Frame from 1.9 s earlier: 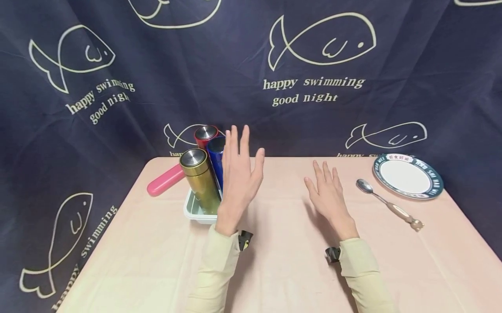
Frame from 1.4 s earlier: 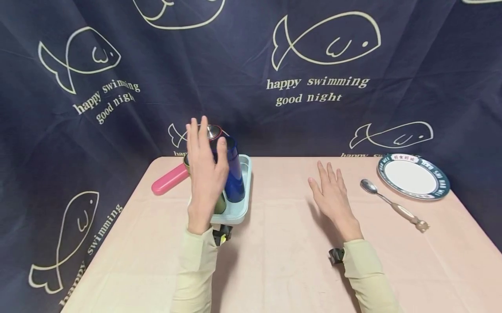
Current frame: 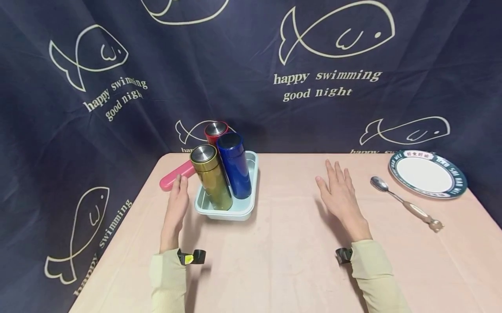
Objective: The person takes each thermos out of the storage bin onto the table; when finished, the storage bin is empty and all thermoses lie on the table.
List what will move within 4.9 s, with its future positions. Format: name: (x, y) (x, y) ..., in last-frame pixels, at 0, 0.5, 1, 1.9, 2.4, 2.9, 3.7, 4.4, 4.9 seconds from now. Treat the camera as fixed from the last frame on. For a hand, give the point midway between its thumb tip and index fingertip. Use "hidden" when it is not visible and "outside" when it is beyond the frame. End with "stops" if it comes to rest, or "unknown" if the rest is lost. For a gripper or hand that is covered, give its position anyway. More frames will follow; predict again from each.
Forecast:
blue thermos: (235, 165) (235, 165) (235, 165) (235, 165) (235, 165) (235, 165) (229, 165) (231, 163) (234, 148)
left hand: (184, 175) (196, 191) (205, 197) stops
right hand: (330, 168) (330, 169) (334, 168) (324, 163) (295, 160) (271, 158) (242, 157) (239, 160) (245, 147)

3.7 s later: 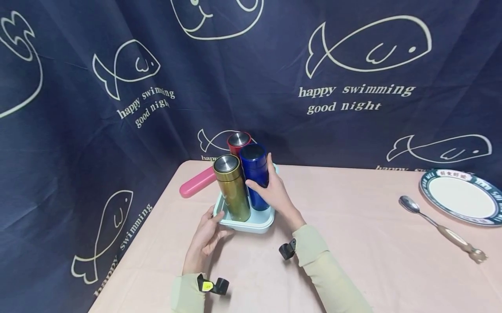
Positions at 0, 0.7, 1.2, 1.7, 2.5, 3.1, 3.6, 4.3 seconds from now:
blue thermos: (256, 177) (258, 175) (265, 160) (298, 159) (360, 178) (366, 182) (371, 184) (371, 184)
right hand: (264, 167) (260, 170) (268, 157) (301, 155) (361, 173) (367, 178) (385, 168) (365, 121)

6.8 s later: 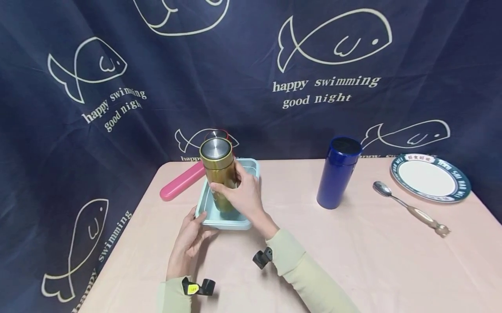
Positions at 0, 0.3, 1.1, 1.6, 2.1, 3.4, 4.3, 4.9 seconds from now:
gold thermos: (221, 176) (235, 162) (294, 162) (298, 175) stops
red thermos: (222, 133) (222, 133) (222, 133) (222, 133) (222, 133) (222, 133) (222, 133) (224, 162)
right hand: (224, 170) (236, 161) (295, 159) (299, 170) (299, 172) (291, 111) (239, 135) (231, 148)

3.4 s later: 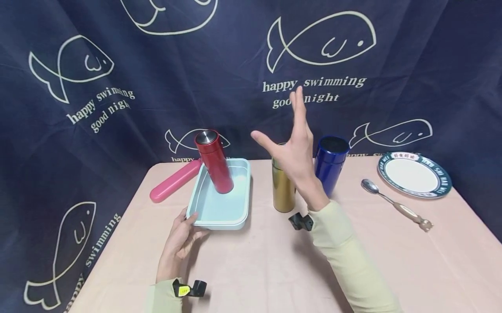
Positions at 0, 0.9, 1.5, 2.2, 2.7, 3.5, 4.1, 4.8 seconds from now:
red thermos: (215, 162) (215, 162) (213, 162) (213, 161) (209, 159) (231, 168) (271, 196) (270, 209)
right hand: (279, 111) (229, 134) (222, 148) (215, 154) (211, 150) (233, 166) (271, 195) (269, 206)

